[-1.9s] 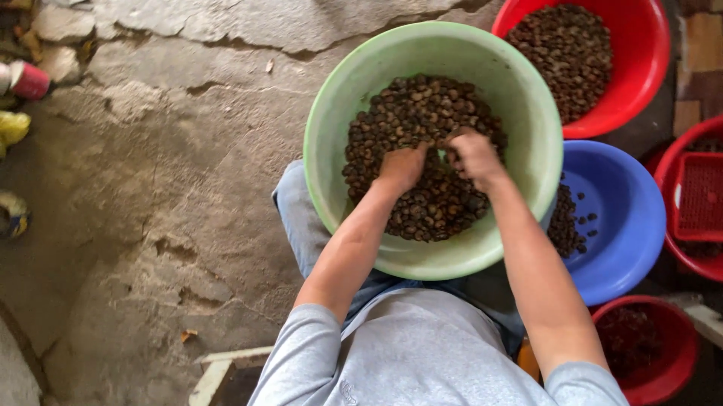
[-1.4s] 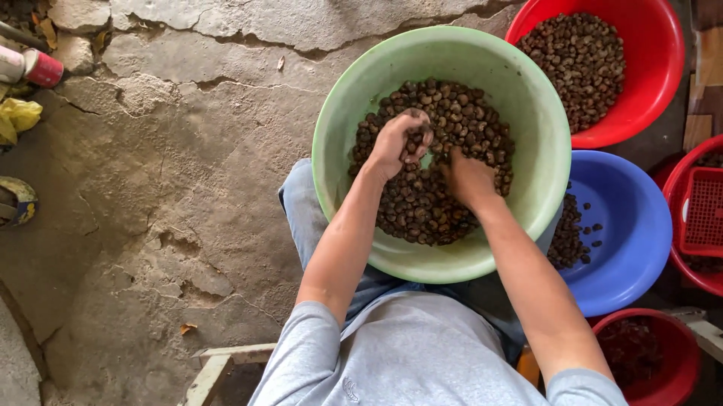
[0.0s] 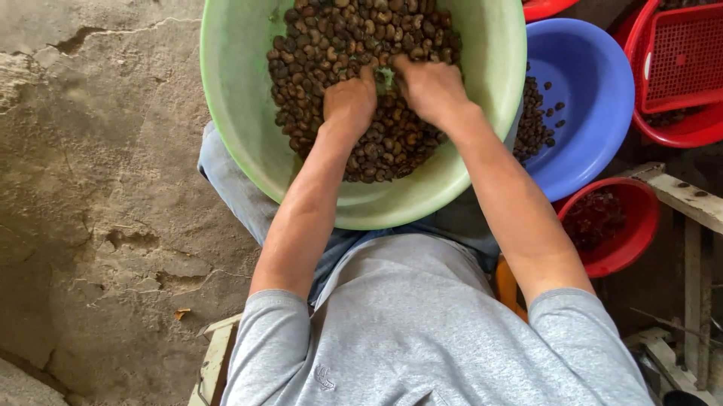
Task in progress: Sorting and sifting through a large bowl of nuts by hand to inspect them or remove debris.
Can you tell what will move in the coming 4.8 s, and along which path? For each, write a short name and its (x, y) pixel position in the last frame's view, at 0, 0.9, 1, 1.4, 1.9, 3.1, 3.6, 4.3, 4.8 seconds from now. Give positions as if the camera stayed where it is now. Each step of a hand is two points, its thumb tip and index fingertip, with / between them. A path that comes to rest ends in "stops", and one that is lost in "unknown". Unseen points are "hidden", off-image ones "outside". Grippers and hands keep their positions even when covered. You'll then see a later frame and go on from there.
handful of dark nuts: hidden (340, 65) (335, 63) (342, 60) (419, 75) hidden hidden hidden hidden
left hand: (362, 89)/(360, 77) (325, 36)/(343, 30) (324, 27)/(340, 32) (325, 23)/(342, 35) (415, 69)/(423, 49) (310, 108)/(317, 83) (309, 51)/(309, 27) (324, 85)/(321, 95) (327, 93)/(324, 94)
right hand: (408, 83)/(401, 63) (392, 75)/(403, 52) (395, 90)/(394, 63) (373, 80)/(378, 69) (420, 33)/(417, 68) (546, 63)/(546, 46) (367, 93)/(360, 68) (384, 38)/(375, 63) (356, 102)/(353, 75)

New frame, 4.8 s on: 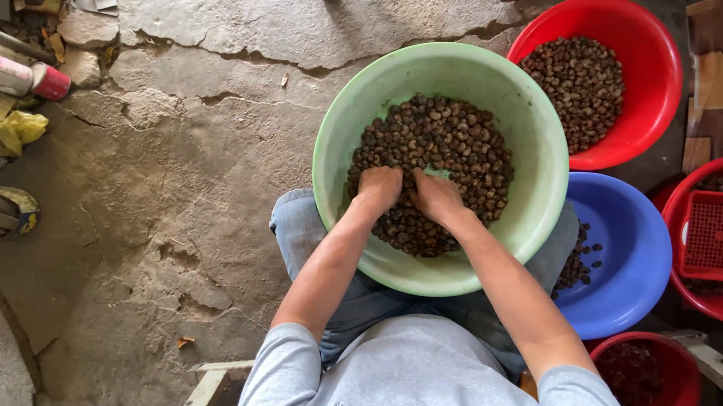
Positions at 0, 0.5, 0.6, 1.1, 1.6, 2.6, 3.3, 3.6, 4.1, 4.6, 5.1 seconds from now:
handful of dark nuts: hidden hidden (459, 172) hidden hidden hidden hidden hidden (464, 172) (470, 170) (476, 168)
left hand: (393, 181)/(389, 182) (398, 138)/(402, 153) (411, 148)/(407, 167) (406, 191)/(402, 192) (419, 180)/(411, 173) (411, 165)/(410, 168) (415, 169)/(405, 167) (407, 142)/(420, 140) (409, 178)/(420, 164) (415, 162)/(408, 154) (406, 129)/(410, 134)
right hand: (416, 194)/(419, 174) (448, 166)/(442, 167) (466, 150)/(446, 157) (434, 167)/(432, 175) (433, 180)/(434, 176) (419, 207)/(424, 199) (434, 179)/(441, 168) (437, 171)/(437, 166) (466, 140)/(461, 161) (430, 181)/(442, 163) (426, 181)/(441, 173)

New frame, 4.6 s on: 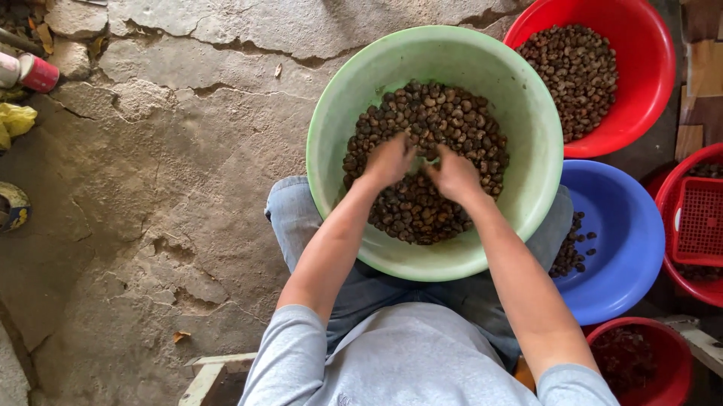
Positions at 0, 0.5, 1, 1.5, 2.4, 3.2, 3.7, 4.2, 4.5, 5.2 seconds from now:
handful of dark nuts: (466, 157) (472, 155) (479, 152) (470, 151) (456, 150) (440, 157) (430, 162) (582, 179) (585, 228) hidden
left hand: (412, 151)/(405, 143) (403, 115)/(407, 120) (405, 122)/(402, 117) (396, 158)/(395, 151) (402, 148)/(396, 137) (394, 118)/(396, 124) (438, 157)/(443, 146) (432, 188)/(440, 173) (422, 200)/(433, 181) (426, 149)/(419, 139)
right hand: (426, 170)/(438, 152) (422, 170)/(437, 162) (487, 123)/(476, 136) (444, 141)/(444, 142) (458, 134)/(449, 132) (426, 173)/(424, 148) (439, 129)/(423, 148) (612, 161)/(589, 156) (609, 206)/(594, 211) (447, 199)/(444, 179)

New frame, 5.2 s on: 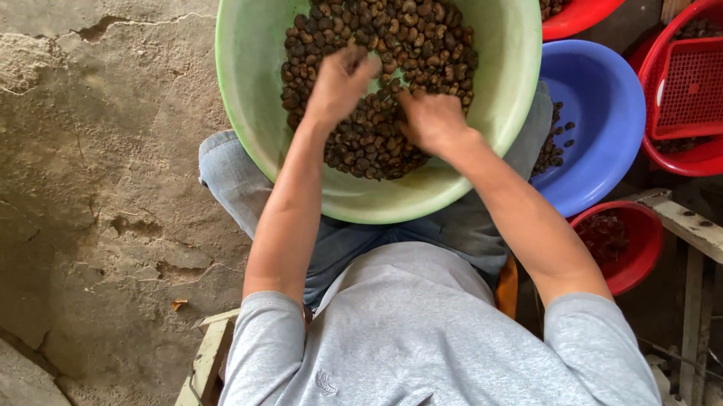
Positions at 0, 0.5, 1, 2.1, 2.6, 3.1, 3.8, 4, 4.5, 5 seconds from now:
handful of dark nuts: hidden hidden hidden hidden hidden (432, 79) (437, 72) (439, 70) (443, 65) (438, 60)
left hand: (375, 63)/(365, 50) (358, 101)/(367, 85) (384, 75)/(376, 72) (385, 110)/(375, 108) (402, 102)/(389, 97) (376, 73)/(366, 54) (358, 45)/(373, 49) (355, 33)/(364, 61) (372, 79)/(373, 59) (346, 28)/(351, 43)
right hand: (413, 120)/(407, 96) (455, 39)/(440, 53) (413, 94)/(419, 78) (399, 86)/(401, 56) (408, 87)/(413, 61) (423, 49)/(411, 54) (389, 92)/(395, 74) (384, 86)/(396, 57) (445, 17)/(436, 42) (418, 61)/(415, 56)

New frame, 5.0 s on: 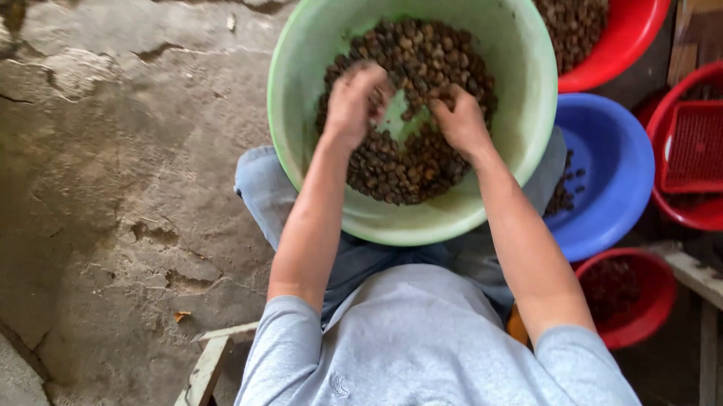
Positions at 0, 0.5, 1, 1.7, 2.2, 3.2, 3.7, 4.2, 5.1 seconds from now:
handful of dark nuts: (454, 104) (449, 99) (444, 94) hidden hidden hidden (469, 112) (603, 138) hidden
left hand: (377, 73)/(380, 85) (369, 69)/(371, 70) (369, 94)/(371, 89) (358, 51)/(370, 75) (361, 110)/(355, 97) (425, 114)/(428, 98) (363, 106)/(349, 82) (359, 121)/(358, 117) (365, 126)/(351, 113)
right hand: (435, 104)/(432, 101) (406, 125)/(416, 115) (448, 57)/(437, 76) (402, 118)/(395, 86) (393, 121)/(396, 100) (421, 88)/(409, 105) (482, 72)/(463, 82) (624, 111)/(611, 116) (433, 101)/(435, 90)

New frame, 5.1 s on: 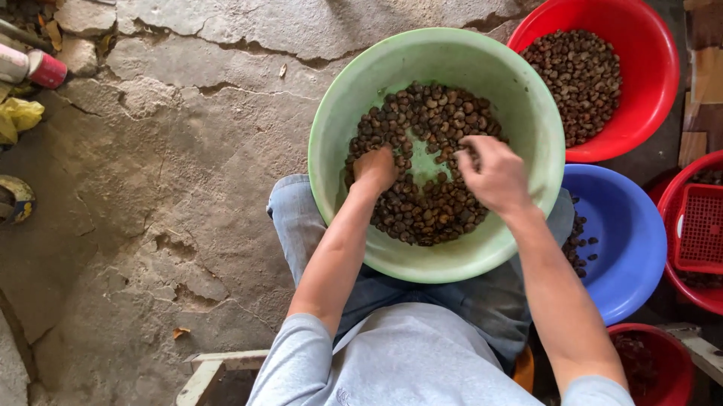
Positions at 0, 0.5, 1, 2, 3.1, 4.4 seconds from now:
left hand: (395, 168)/(383, 156) (396, 174)/(391, 172) (408, 173)/(403, 152) (422, 162)/(412, 154) (427, 156)/(426, 139) (408, 155)/(400, 136)
right hand: (460, 151)/(462, 142) (453, 166)/(451, 148) (450, 163)/(457, 157) (430, 165)/(449, 157) (453, 164)/(466, 144) (451, 142)/(470, 130)

